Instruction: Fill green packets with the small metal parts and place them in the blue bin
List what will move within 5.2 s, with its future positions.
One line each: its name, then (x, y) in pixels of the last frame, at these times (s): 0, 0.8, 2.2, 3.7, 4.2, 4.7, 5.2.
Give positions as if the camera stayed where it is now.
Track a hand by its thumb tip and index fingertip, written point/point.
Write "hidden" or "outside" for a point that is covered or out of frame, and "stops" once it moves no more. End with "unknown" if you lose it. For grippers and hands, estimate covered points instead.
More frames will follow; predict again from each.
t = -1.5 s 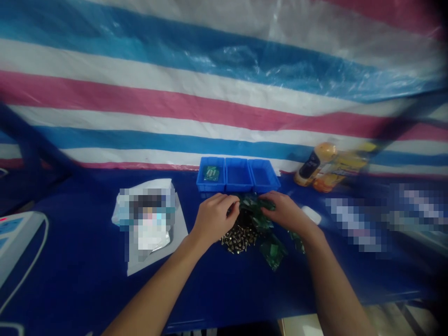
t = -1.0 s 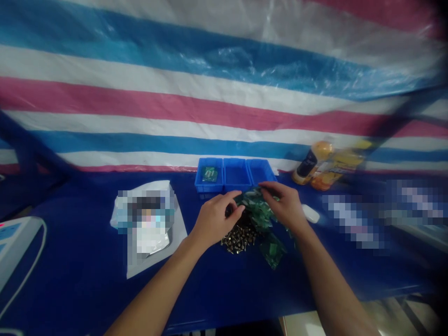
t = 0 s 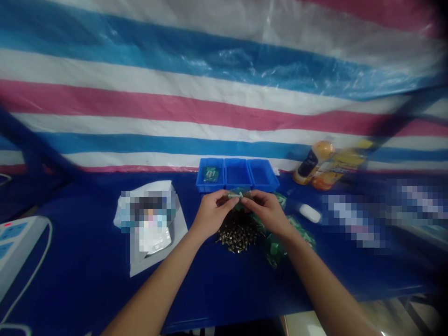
small green packet: (237, 198) (239, 200) (240, 201) (260, 219) (258, 218) (262, 211) (242, 201)
left hand: (238, 199)/(238, 199) (238, 200)/(236, 201) (238, 209)/(240, 200) (236, 203)/(239, 199) (241, 211)/(245, 208) (253, 222)/(251, 199) (244, 207)/(244, 207)
right hand: (243, 201)/(241, 202) (242, 202)/(244, 207) (243, 202)/(242, 206) (264, 235)/(250, 211) (259, 220)/(250, 215) (264, 200)/(255, 197) (250, 200)/(246, 189)

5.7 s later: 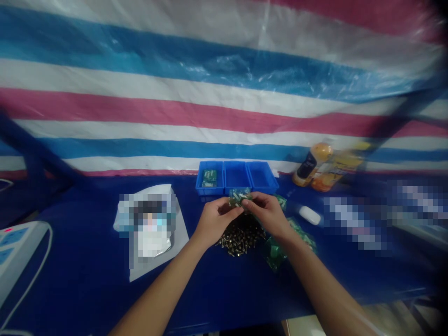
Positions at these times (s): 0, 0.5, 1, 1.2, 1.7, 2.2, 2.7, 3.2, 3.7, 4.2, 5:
small green packet: (238, 198) (237, 199) (238, 200) (237, 200) (235, 210) (236, 209) (235, 201) (232, 202) (233, 202) (230, 206) (236, 200)
left hand: (241, 209)/(241, 205) (240, 208)/(239, 207) (239, 206)/(241, 204) (239, 205)/(240, 206) (238, 214)/(241, 214) (239, 217)/(238, 214) (237, 207)/(237, 208) (237, 205)/(237, 206) (238, 207)/(236, 209) (239, 208)/(238, 209) (234, 202)/(233, 199)
right hand: (244, 202)/(244, 205) (242, 204)/(242, 205) (243, 204)/(242, 205) (243, 207)/(243, 206) (241, 214)/(243, 213) (243, 209)/(244, 210) (241, 210)/(240, 209) (237, 215)/(238, 214) (237, 214)/(241, 218) (238, 215)/(243, 220) (244, 204)/(241, 202)

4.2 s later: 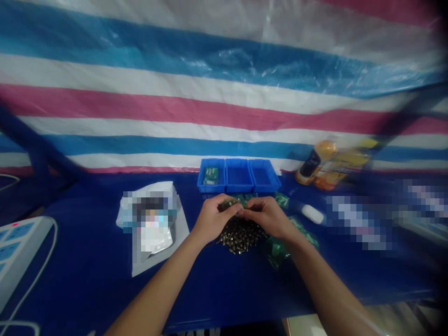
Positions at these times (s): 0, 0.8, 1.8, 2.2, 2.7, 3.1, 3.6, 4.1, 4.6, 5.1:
small green packet: (232, 203) (238, 197) (210, 173) (216, 174) (220, 173) (220, 169) (214, 172) stops
left hand: (241, 206)/(240, 207) (236, 200)/(235, 197) (208, 166)/(207, 164) (211, 176)/(214, 177) (215, 177)/(217, 177) (215, 174)/(221, 168) (217, 170)/(218, 168) (237, 208)/(241, 206) stops
right hand: (240, 213)/(245, 218) (246, 202)/(244, 200) (259, 199)/(254, 198) (257, 207)/(252, 196) (255, 209)/(251, 197) (255, 208)/(251, 197) (253, 205)/(251, 200) (257, 196)/(253, 196) (254, 200)/(251, 201) (252, 199)/(247, 196)

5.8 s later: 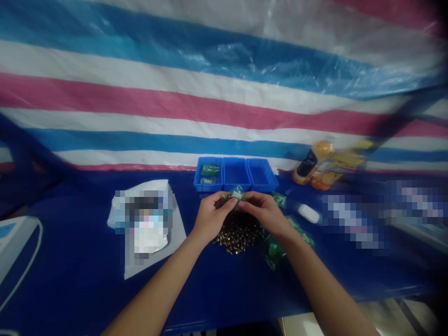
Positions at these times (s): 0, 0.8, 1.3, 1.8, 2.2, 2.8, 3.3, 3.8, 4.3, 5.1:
small green packet: (237, 196) (237, 199) (239, 200) (240, 202) (241, 198) (212, 171) stops
small green packet: hidden hidden hidden hidden hidden hidden hidden (246, 198) (242, 194) (240, 206)
left hand: (237, 199)/(237, 197) (237, 200)/(237, 200) (240, 200)/(239, 199) (243, 202)/(242, 204) (242, 202)/(237, 188) (201, 167)/(198, 164) (223, 181)/(216, 187) (238, 193)/(237, 184) (237, 195)/(237, 196) (241, 204)/(240, 217)
right hand: (241, 204)/(239, 202) (241, 207)/(242, 209) (242, 200)/(250, 214) (244, 202)/(250, 218) (250, 195)/(255, 214) (256, 188)/(259, 202) (248, 207)/(249, 197) (254, 195)/(249, 194) (250, 192)/(245, 196) (245, 199)/(248, 218)

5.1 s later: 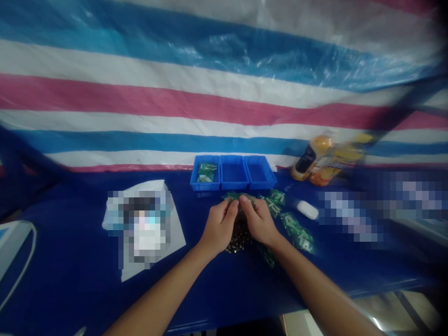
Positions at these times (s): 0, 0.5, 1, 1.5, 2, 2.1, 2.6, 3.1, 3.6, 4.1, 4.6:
small green packet: (237, 204) (238, 205) (240, 201) (209, 171) stops
small green packet: hidden hidden hidden hidden hidden hidden hidden (247, 200) (244, 200) (239, 194) (239, 200)
left hand: (238, 202)/(237, 215) (239, 203)/(241, 213) (241, 202)/(237, 215) (193, 160)/(187, 170) (217, 178)/(214, 182) (219, 177)/(215, 182) (223, 176)/(221, 173) (236, 202)/(238, 202) (236, 201)/(237, 199) (240, 199)/(238, 189) (244, 202)/(245, 204)
right hand: (242, 198)/(246, 216) (242, 199)/(250, 217) (249, 193)/(247, 211) (249, 190)/(246, 196) (242, 205)/(243, 195) (242, 206)/(243, 197) (242, 206)/(244, 192) (243, 204)/(246, 193) (246, 198)/(245, 197) (250, 188)/(242, 187) (245, 192)/(252, 207)

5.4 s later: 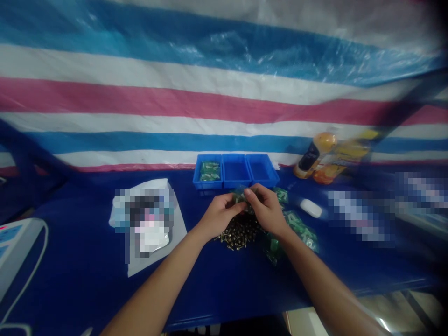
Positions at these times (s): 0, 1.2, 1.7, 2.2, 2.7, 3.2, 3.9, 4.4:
left hand: (247, 204)/(247, 206) (241, 194)/(242, 201) stops
right hand: (246, 191)/(249, 202) (247, 191)/(248, 201) (242, 195)/(239, 206) (244, 195)/(243, 209) (244, 195)/(239, 207) (244, 194)/(242, 208) (244, 196)/(244, 209) (246, 195)/(249, 208)

